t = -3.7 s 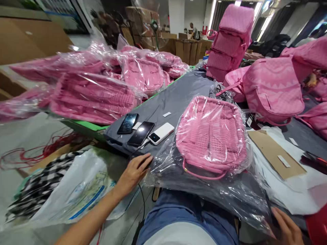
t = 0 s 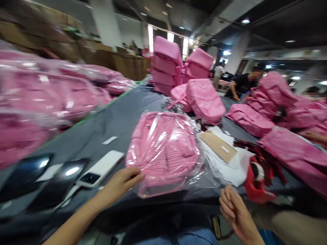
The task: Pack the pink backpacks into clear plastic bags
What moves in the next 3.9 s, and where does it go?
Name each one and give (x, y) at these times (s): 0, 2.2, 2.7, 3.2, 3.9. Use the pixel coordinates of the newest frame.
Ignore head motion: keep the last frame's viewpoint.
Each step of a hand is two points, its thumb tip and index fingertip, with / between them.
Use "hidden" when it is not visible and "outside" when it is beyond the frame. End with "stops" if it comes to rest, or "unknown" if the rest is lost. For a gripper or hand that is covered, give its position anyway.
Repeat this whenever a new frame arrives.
pink backpack with mesh straps: (163, 151) (167, 148) (167, 148) (167, 148) (167, 145)
clear plastic bag: (168, 155) (176, 153) (175, 154) (177, 149) (178, 147)
left hand: (145, 175)/(132, 185) (131, 174)/(135, 169) stops

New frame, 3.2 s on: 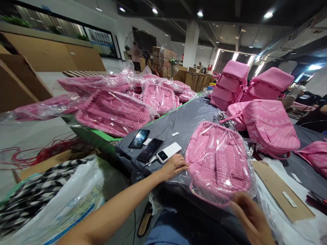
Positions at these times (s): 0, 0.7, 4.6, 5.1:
pink backpack with mesh straps: (219, 162) (219, 160) (113, 115) (113, 115)
clear plastic bag: (220, 167) (224, 167) (115, 115) (115, 115)

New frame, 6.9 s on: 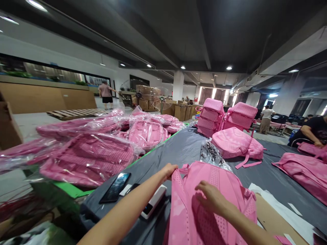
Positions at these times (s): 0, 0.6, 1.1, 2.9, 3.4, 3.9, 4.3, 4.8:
pink patterned backpack: (212, 208) (209, 197) (207, 195) (206, 199) (213, 215) (210, 207) (210, 204) (215, 214)
left hand: (177, 167)/(176, 171) (174, 166)/(175, 171) (172, 160)/(172, 165) (170, 159)/(168, 158) (203, 169)/(202, 166) (231, 207)/(230, 190) (241, 197)/(241, 191) (229, 175)/(233, 178)
right hand: (199, 195)/(194, 191) (178, 174)/(179, 178) (180, 161)/(184, 155) (194, 171)/(194, 166) outside (246, 179)/(249, 191) (241, 190)/(244, 193) (258, 197)/(261, 201)

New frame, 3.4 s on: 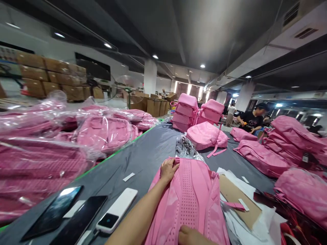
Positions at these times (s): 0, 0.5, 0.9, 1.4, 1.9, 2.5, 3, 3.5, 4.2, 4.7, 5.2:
pink patterned backpack: (188, 204) (186, 198) (185, 195) (190, 203) (187, 203) (182, 201) (186, 206) (194, 202) (187, 187) (185, 194) (181, 186)
left hand: (179, 164)/(178, 161) (204, 192)/(203, 178) (212, 181)/(212, 176) (202, 165)/(206, 167) (215, 185)/(215, 183) (210, 182)/(216, 182) (240, 192)/(242, 191) (196, 177)/(202, 168) (210, 178)/(213, 177) unknown
right hand: outside (216, 166)/(218, 175) (211, 176)/(214, 178) (224, 178)/(226, 181) (224, 180)/(226, 184) (218, 197)/(222, 194) (238, 193)/(240, 190) (219, 166)/(220, 162) (216, 166)/(217, 160) (198, 159)/(200, 159) (193, 168)/(196, 163)

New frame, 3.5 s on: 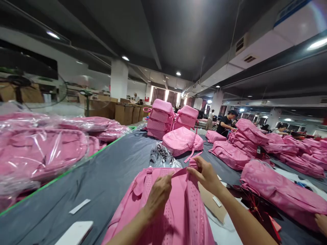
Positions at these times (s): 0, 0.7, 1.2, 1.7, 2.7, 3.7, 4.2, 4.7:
pink patterned backpack: (163, 211) (157, 197) (157, 206) (154, 198) (154, 229) (155, 197) (155, 195) (155, 218)
left hand: (168, 184)/(174, 173) (182, 182)/(185, 180) unknown
right hand: (186, 168)/(189, 164) (185, 168)/(188, 162) (171, 165)/(174, 164) (167, 175)/(170, 169) (168, 199)/(167, 192) (149, 178)/(147, 170) unknown

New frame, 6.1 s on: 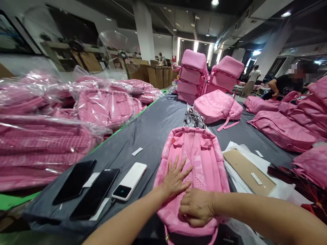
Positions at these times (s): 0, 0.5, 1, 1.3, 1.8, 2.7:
pink patterned backpack: (193, 180) (191, 185) (189, 172) (189, 166) (189, 163) (187, 192)
clear plastic bag with black print: (194, 119) (194, 119) (194, 119) (194, 119) (193, 123) (199, 173)
left hand: (190, 182)/(193, 167) (190, 195)/(188, 173) (197, 168)/(196, 156) (195, 171)/(195, 158) (195, 172)/(195, 157) (179, 170)/(179, 170)
right hand: (187, 222)/(182, 217) (187, 209)/(184, 207) (201, 162)/(198, 158) (215, 137)/(211, 134) (211, 128)/(208, 127) (184, 181)/(179, 167)

